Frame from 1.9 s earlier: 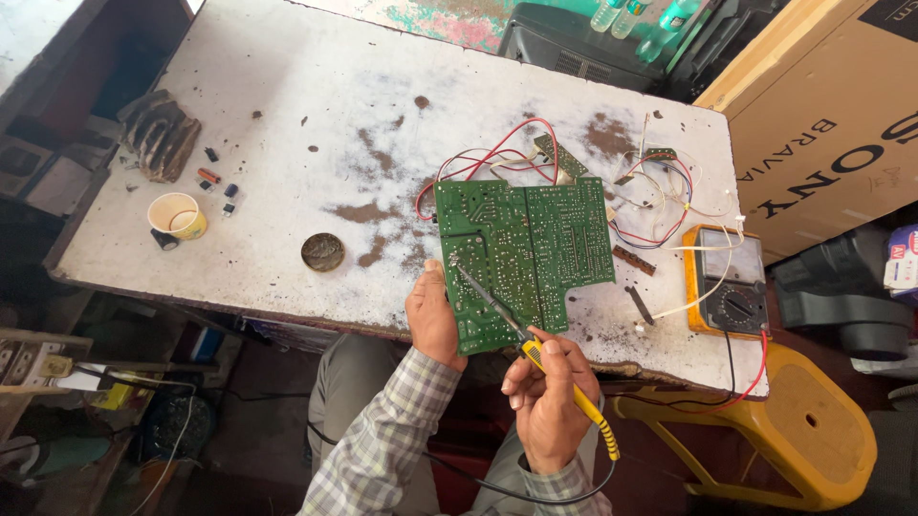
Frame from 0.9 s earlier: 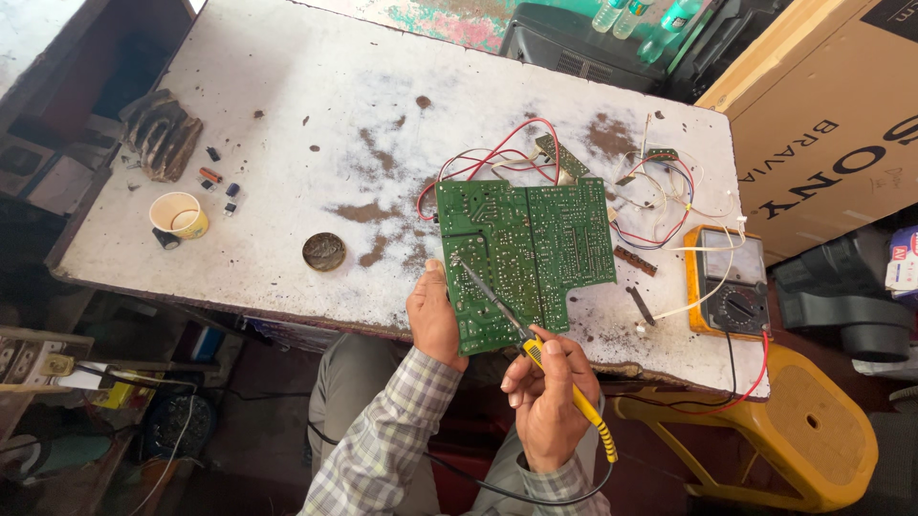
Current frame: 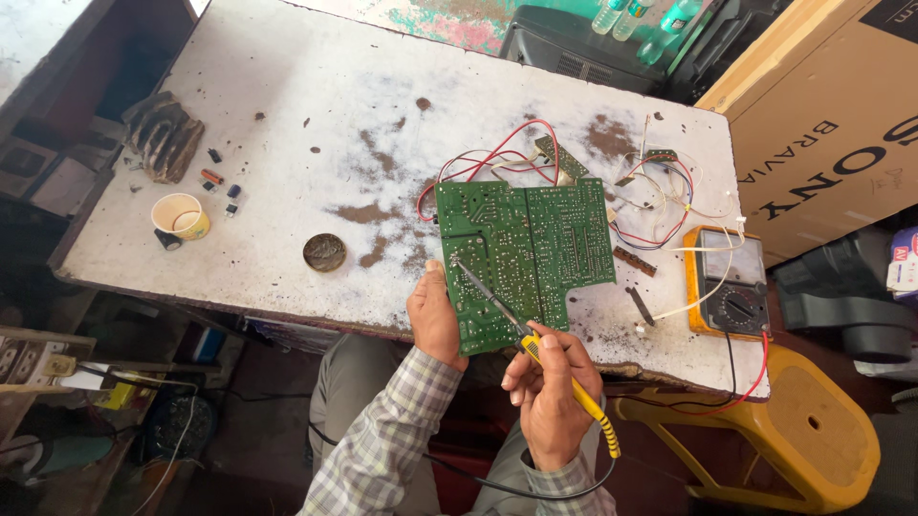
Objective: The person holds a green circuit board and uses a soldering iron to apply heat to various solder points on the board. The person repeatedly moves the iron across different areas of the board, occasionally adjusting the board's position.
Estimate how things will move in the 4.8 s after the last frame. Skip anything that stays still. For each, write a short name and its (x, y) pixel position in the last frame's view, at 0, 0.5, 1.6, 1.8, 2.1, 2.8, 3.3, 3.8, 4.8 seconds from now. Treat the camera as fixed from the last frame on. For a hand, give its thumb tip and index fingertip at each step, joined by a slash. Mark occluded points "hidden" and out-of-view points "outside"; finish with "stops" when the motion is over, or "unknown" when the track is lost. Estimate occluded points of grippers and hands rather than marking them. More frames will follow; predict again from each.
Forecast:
yellow-handled soldering iron: (536, 353) (536, 347) (539, 341) (540, 341) (539, 343) (541, 341) (547, 329) (544, 325) (541, 336)
left hand: (430, 264)/(459, 264) (432, 264)/(459, 267) (430, 253)/(461, 253) (429, 256)/(460, 255) (429, 257)/(459, 255) (429, 257)/(459, 259) (436, 250)/(455, 252) (436, 247)/(454, 254) (432, 253)/(459, 257)
right hand: (554, 338)/(530, 329) (554, 335)/(531, 324) (558, 331)/(535, 323) (558, 331)/(535, 323) (556, 333)/(533, 324) (558, 329)/(535, 321) (563, 315)/(545, 313) (555, 313)/(540, 308) (560, 324)/(538, 317)

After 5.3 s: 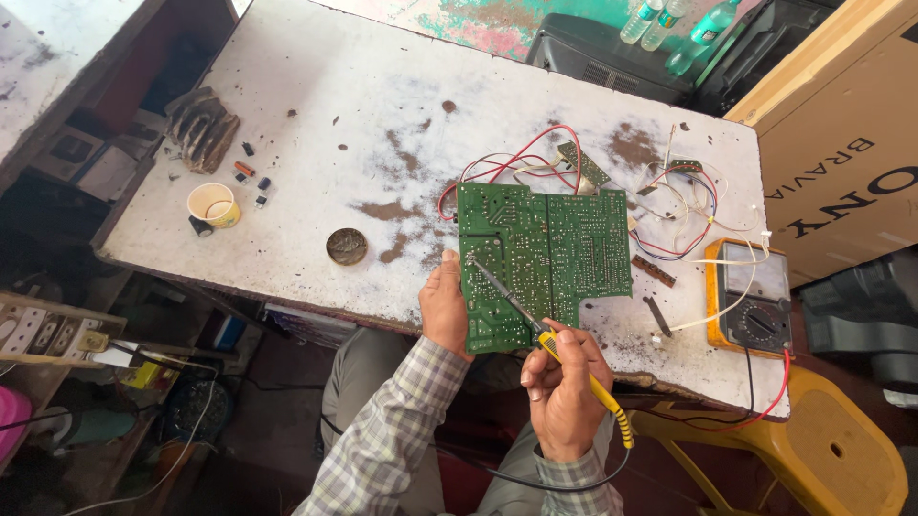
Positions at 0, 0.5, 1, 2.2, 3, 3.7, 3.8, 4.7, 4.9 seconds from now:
yellow-handled soldering iron: (552, 345) (551, 346) (548, 349) (550, 356) (553, 342) (545, 355) (559, 369) (680, 438) (644, 401)
right hand: (570, 334)/(549, 328) (570, 337)/(548, 331) (567, 339)/(546, 330) (570, 345)/(548, 337) (571, 335)/(549, 329) (560, 350)/(545, 337) (581, 362)/(558, 348) (705, 447)/(680, 433) (661, 397)/(633, 379)

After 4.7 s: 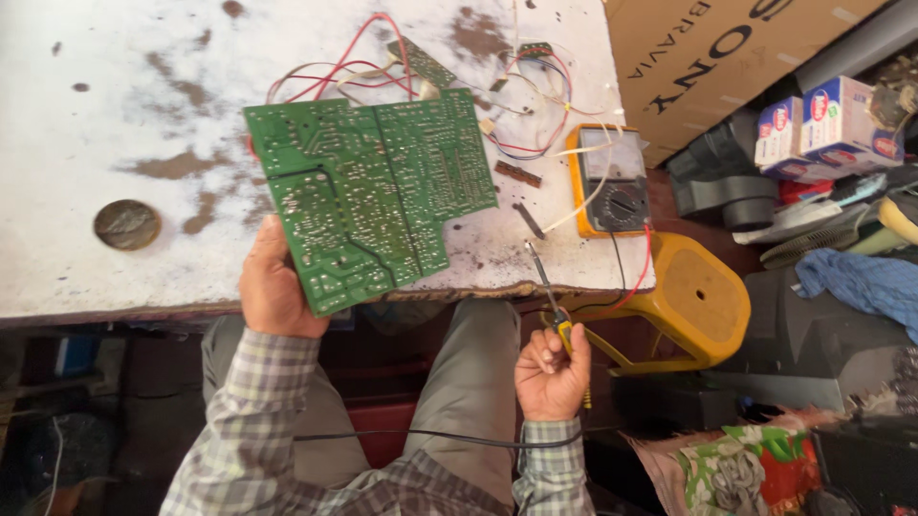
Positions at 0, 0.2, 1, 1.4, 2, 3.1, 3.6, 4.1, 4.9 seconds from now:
green circuit board: (370, 191) (384, 182) (374, 166) (377, 172) (382, 179) stops
yellow-handled soldering iron: (562, 327) (516, 305) (206, 222) (337, 228) (419, 272) (413, 280) (410, 275) stops
left hand: (271, 216)/(312, 202) (280, 211)/(317, 204) (258, 191)/(282, 185) (271, 203)/(308, 194) (268, 201)/(308, 189) (273, 202)/(311, 201) stops
right hand: (584, 328)/(561, 322) (531, 297)/(503, 286) (142, 211)/(156, 201) (348, 212)/(328, 203) (434, 259)/(410, 254) (430, 267)/(407, 262) (426, 261)/(403, 256) (434, 255)/(410, 254) (426, 255)/(404, 250)

